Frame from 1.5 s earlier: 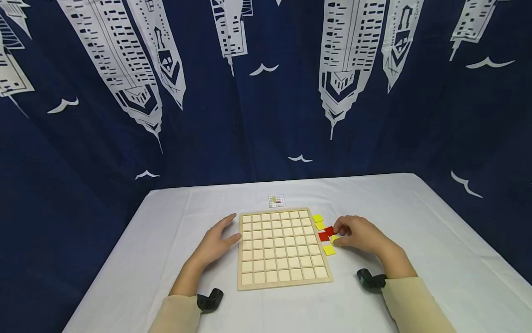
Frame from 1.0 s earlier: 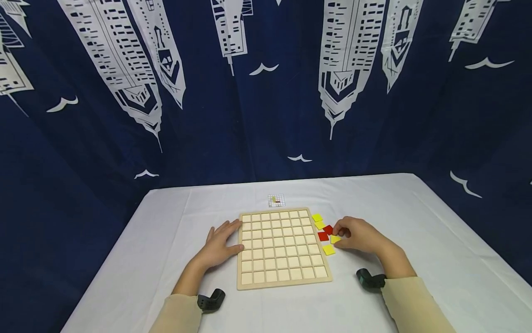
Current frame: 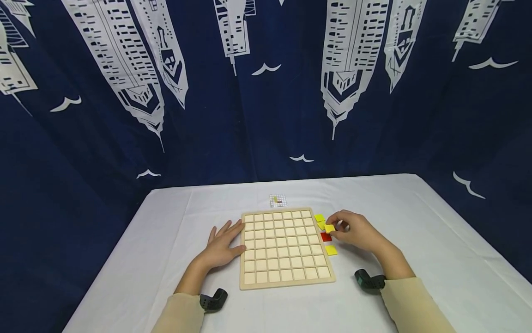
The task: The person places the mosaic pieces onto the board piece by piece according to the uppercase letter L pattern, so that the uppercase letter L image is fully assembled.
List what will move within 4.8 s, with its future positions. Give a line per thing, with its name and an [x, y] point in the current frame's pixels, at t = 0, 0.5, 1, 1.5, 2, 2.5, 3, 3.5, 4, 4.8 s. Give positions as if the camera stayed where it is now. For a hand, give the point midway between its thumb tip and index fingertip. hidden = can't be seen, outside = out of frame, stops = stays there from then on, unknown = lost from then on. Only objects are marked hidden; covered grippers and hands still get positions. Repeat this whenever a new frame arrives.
yellow square tile: [329, 228] [318, 223] [297, 216] [278, 220] [271, 222] stops
right hand: [336, 230] [324, 225] [302, 219] [284, 222] [275, 224] [275, 224] [273, 225] [275, 224] [278, 223] [313, 209]

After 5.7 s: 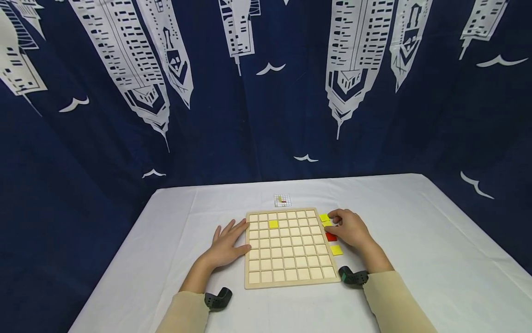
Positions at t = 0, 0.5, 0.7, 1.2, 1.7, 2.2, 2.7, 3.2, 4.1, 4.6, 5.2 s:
yellow square tile: [327, 224] [330, 223] [330, 223] [331, 221] [322, 215] [303, 218] [285, 229] [279, 234] [275, 233] stops
right hand: [333, 223] [335, 223] [334, 223] [335, 222] [326, 216] [307, 218] [290, 229] [284, 234] [282, 233] [281, 233] [288, 222]

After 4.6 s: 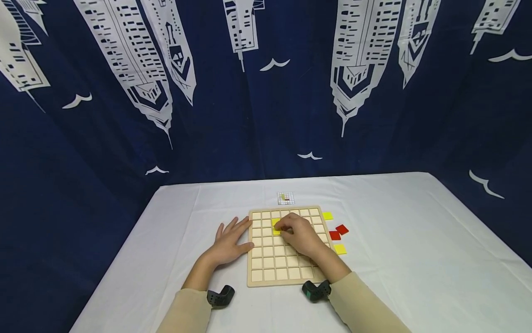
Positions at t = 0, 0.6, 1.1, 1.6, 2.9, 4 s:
yellow square tile: [327, 216] [327, 216] [327, 216] [327, 216] [329, 218] [315, 214]
right hand: [284, 231] [291, 220] [317, 209] [331, 212] [335, 218] [321, 215]

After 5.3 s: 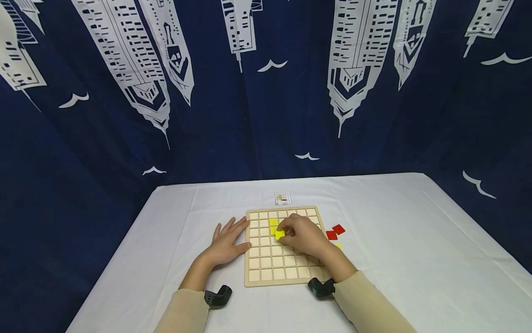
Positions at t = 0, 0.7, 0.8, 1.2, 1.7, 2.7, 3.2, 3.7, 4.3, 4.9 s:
right hand: [285, 237] [282, 240] [282, 240] [281, 241] [281, 241] [307, 230] [331, 232] [341, 241] [343, 249] [342, 247]

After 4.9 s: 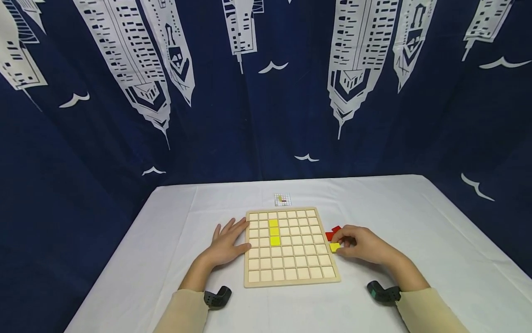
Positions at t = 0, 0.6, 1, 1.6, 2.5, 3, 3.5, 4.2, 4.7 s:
yellow square tile: [335, 247] [322, 243] [303, 245] [285, 248] [276, 251] stops
right hand: [342, 248] [328, 245] [309, 247] [290, 249] [283, 253] [285, 250] [302, 235] [334, 225] [335, 233]

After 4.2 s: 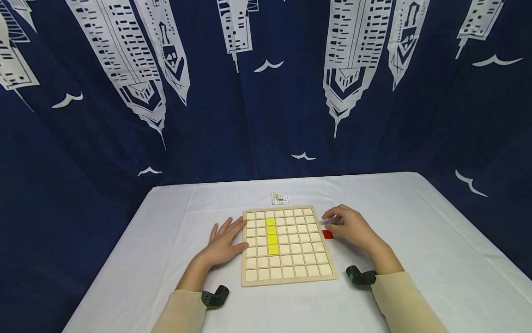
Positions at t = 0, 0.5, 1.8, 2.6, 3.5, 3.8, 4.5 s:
red square tile: [327, 235] [326, 235] [325, 230] [307, 233] [289, 247] [288, 247] [284, 248]
right hand: [330, 223] [331, 231] [329, 231] [311, 235] [294, 250] [293, 250] [290, 250]

